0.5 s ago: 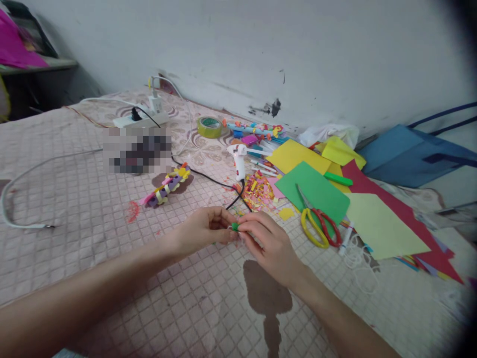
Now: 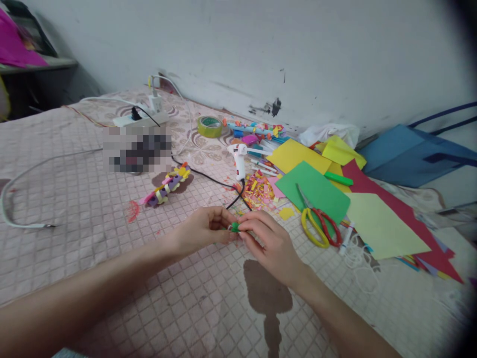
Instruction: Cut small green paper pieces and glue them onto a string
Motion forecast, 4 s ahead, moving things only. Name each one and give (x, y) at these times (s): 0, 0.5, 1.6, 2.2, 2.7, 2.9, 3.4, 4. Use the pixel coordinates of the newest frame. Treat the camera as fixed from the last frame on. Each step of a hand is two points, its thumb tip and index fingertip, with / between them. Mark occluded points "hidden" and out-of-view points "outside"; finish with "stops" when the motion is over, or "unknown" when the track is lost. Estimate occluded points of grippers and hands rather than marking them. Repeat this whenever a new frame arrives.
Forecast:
left hand: (239, 239)/(237, 227) (237, 240)/(237, 227) (232, 219)/(227, 222) (197, 172)/(200, 175) (233, 222)/(230, 212) (235, 230)/(240, 230) (231, 230)/(237, 231) (229, 225)/(233, 229)

